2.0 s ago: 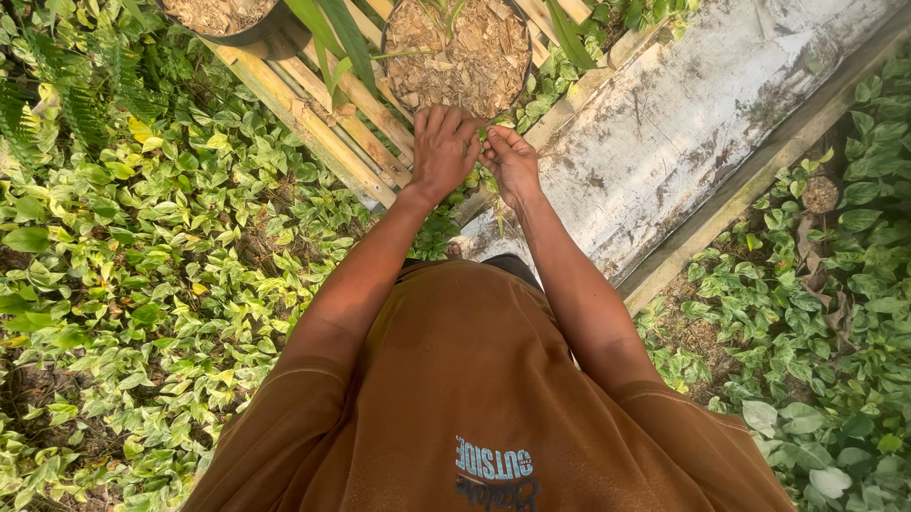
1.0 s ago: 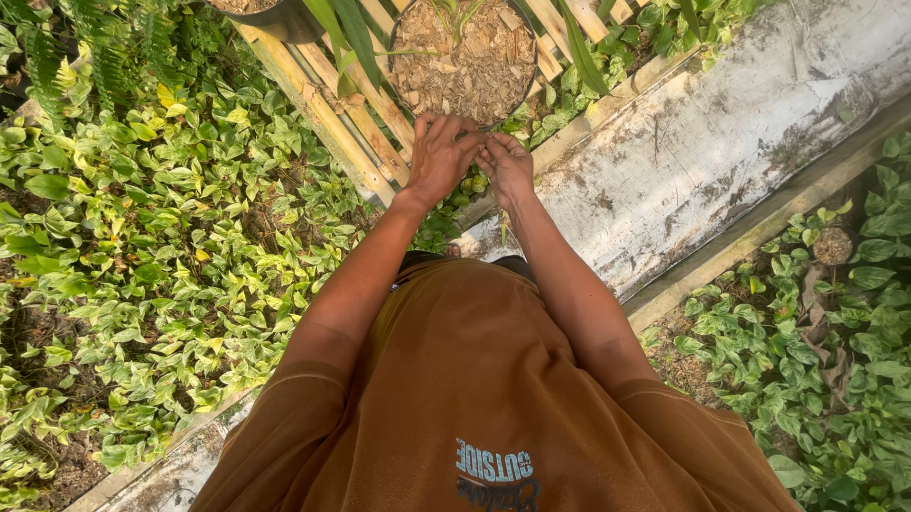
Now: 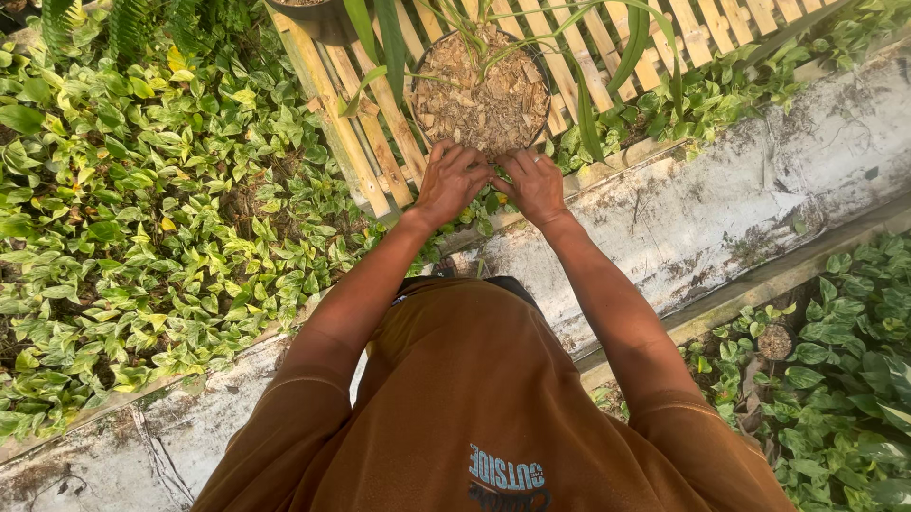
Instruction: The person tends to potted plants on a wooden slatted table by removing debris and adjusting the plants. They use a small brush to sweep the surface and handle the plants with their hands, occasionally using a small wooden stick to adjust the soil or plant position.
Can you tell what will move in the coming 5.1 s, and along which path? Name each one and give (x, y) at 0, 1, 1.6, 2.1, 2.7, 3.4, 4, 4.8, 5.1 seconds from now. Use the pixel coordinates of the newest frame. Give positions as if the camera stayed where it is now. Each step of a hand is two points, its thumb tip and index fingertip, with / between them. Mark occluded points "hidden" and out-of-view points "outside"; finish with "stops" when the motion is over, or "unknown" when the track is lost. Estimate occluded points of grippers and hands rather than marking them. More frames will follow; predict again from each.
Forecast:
black pot with plant and wood chips: (480, 94) (480, 102) (490, 100) (485, 102) (490, 103) (492, 101) (479, 93) (485, 114) (484, 126)
left hand: (485, 179)/(490, 176) (479, 184)/(488, 158) (496, 179)/(497, 174) (498, 157)/(495, 159) (504, 155)/(504, 156) (511, 154)/(505, 159) (487, 150)/(505, 141) (519, 29)/(517, 28) (548, 15)/(551, 21)
right hand: (494, 179)/(497, 159) (488, 180)/(499, 172) (498, 177)/(503, 167) (498, 184)/(501, 173) (510, 175)/(506, 169) (500, 172)/(516, 175) (492, 152)/(510, 144) (518, 152)/(533, 150) (529, 160)/(532, 150)

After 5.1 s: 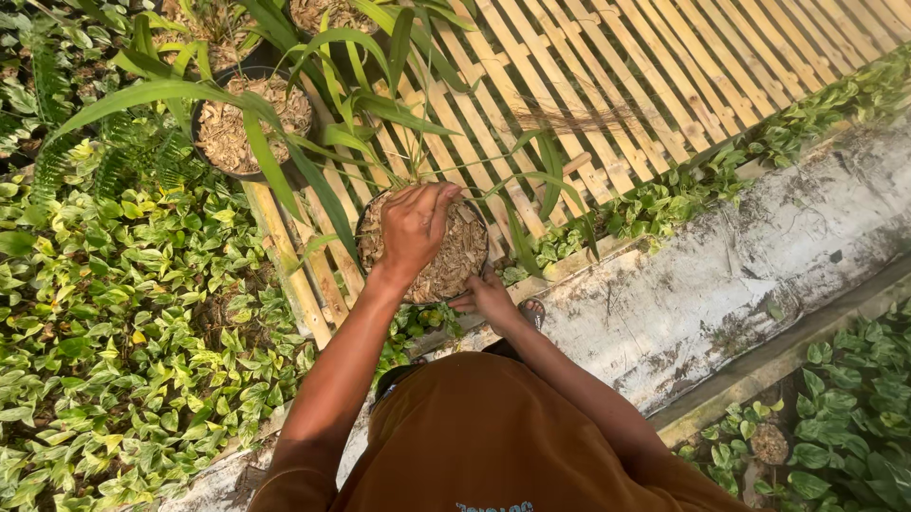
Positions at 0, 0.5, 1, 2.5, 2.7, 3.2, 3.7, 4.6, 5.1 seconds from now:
black pot with plant and wood chips: (427, 249) (587, 109) outside (760, 19) stops
left hand: (451, 187)/(455, 189) (669, 135)/(637, 67) (506, 274)/(491, 263) (526, 334)/(514, 326) (535, 298)/(523, 287) (570, 194)/(557, 150) (567, 184)/(549, 156) (569, 158)/(539, 154) (628, 135)/(622, 121)
right hand: (469, 277)/(475, 265) (661, 151)/(651, 156) (806, 17)/(791, 21) (596, 108)/(596, 108) (600, 110)/(601, 110) (608, 147)/(598, 140) (686, 115)/(673, 110) (756, 27)/(744, 12) (729, 22)/(710, 11)

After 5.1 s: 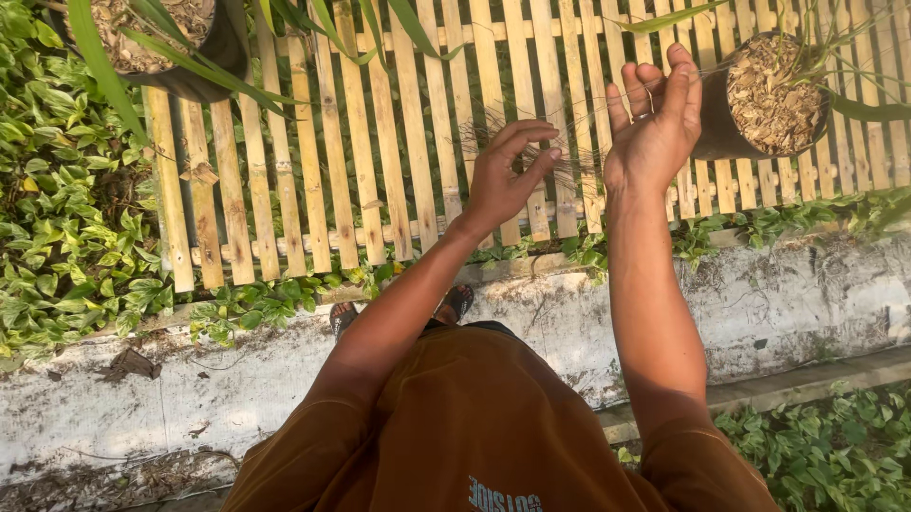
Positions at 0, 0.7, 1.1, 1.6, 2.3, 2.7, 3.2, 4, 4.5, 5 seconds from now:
single thin wire strand: hidden hidden (266, 160) (175, 209) (152, 252) (180, 254) (253, 260) (252, 246) (234, 250) (237, 233)
left hand: (554, 155)/(555, 138) (373, 206)/(371, 220) (225, 177)/(253, 136) (36, 117)/(70, 125) outside outside (28, 171)/(41, 177) (232, 256)/(244, 250) (203, 258)/(217, 249) (228, 242)/(257, 251)
right hand: (686, 71)/(674, 52) (496, 76)/(473, 58) (275, 153)/(282, 181) (220, 238)/(228, 255) (237, 298)/(243, 308) (235, 301)/(242, 305) (274, 239)/(275, 259) (270, 252)/(278, 251) (250, 248)/(266, 239) (245, 235)/(233, 215)

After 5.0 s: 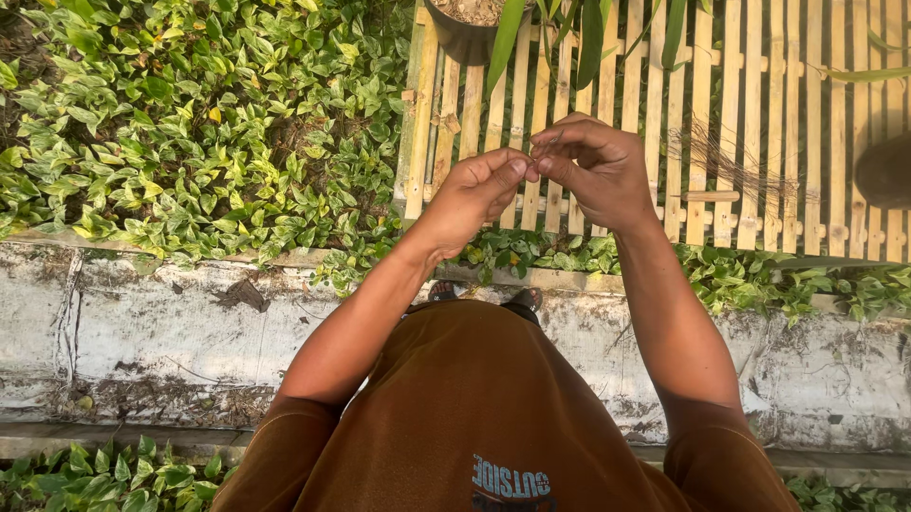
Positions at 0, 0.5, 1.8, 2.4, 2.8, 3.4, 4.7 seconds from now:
single thin wire strand: (531, 159) (546, 177) (581, 180) (577, 143) (567, 155) (561, 153) (504, 163)
left hand: (518, 166)/(533, 182) (539, 187)/(549, 203) (550, 235)/(557, 247) (559, 158)/(573, 152) (549, 167)/(557, 160) (536, 169)/(544, 156) (501, 174)/(504, 167)
right hand: (542, 163)/(540, 142) (568, 165)/(560, 161) (665, 98)/(660, 103) (607, 120)/(605, 106) (571, 146)/(575, 141) (571, 146)/(580, 154) (513, 161)/(510, 159)

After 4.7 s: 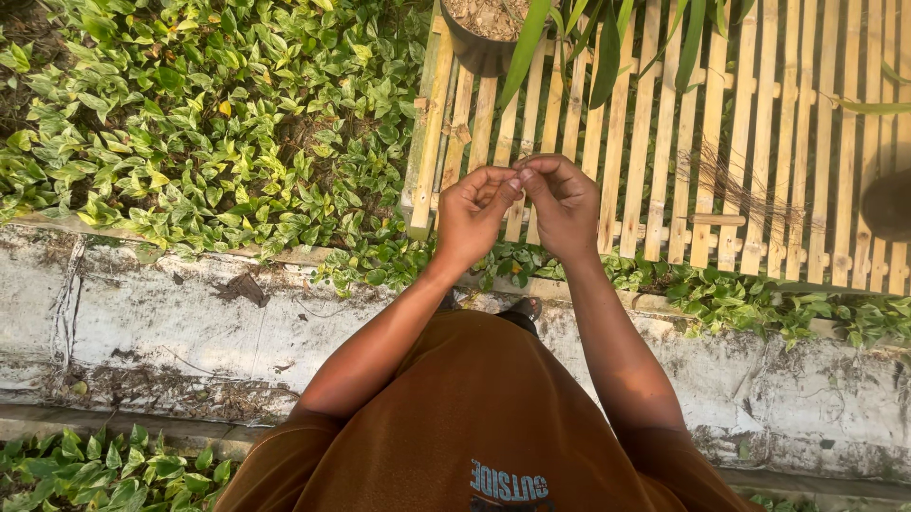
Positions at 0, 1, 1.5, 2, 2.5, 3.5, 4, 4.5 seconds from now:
black pot with plant and wood chips: (491, 26) (490, 23) (566, 100) (549, 105) (527, 118) (558, 133) (573, 149) (567, 141)
small wooden stick tool with metal tip: (717, 219) (717, 219) (717, 219) (717, 219) (722, 251) (695, 268) (711, 246) (703, 206)
left hand: (514, 183)/(517, 177) (342, 312)/(347, 309) (464, 248)/(493, 246) (443, 228)/(465, 212) (504, 182)/(510, 169) (575, 199)/(578, 193) (591, 187)/(591, 182) (590, 172)/(589, 164)
right hand: (527, 172)/(524, 170) (513, 64)/(505, 75) (590, 150)/(580, 155) (553, 193)/(548, 192) (654, 275)/(659, 249) (604, 251)/(599, 230) (616, 234)/(613, 206) (609, 211)/(618, 184)

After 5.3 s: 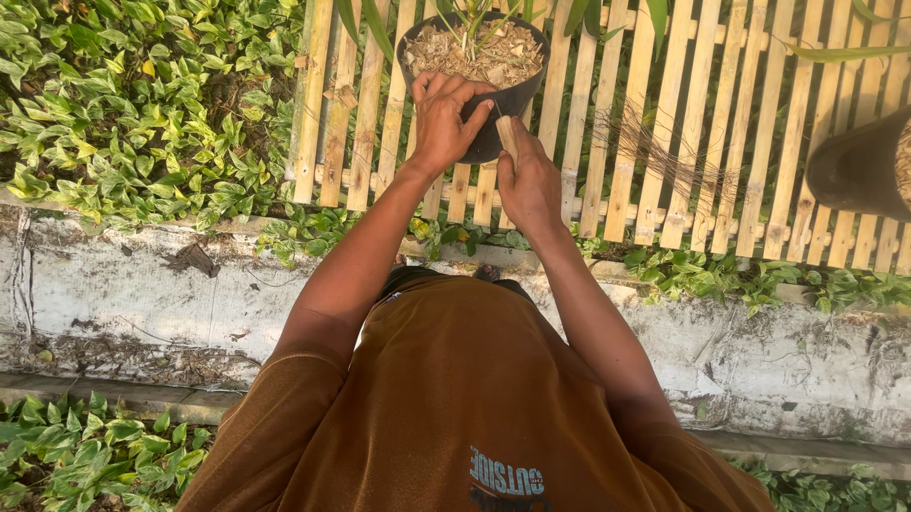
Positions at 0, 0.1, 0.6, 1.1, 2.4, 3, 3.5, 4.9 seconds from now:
small wooden stick tool with metal tip: (507, 137) (507, 135) (504, 133) (507, 130) (508, 120) (507, 120) (509, 176) (565, 254)
left hand: (488, 103)/(489, 94) (488, 101)/(488, 92) (487, 100)/(485, 91) (489, 97)/(489, 87) (485, 92)/(493, 84) (488, 99)/(496, 90) (493, 147)/(496, 138) (487, 151)/(486, 142)
right hand: (507, 155)/(518, 120) (507, 153)/(517, 118) (505, 152)/(515, 115) (508, 151)/(518, 114) (508, 120)/(513, 107) (513, 123)/(517, 113) (519, 167)/(502, 159) (545, 248)/(542, 240)

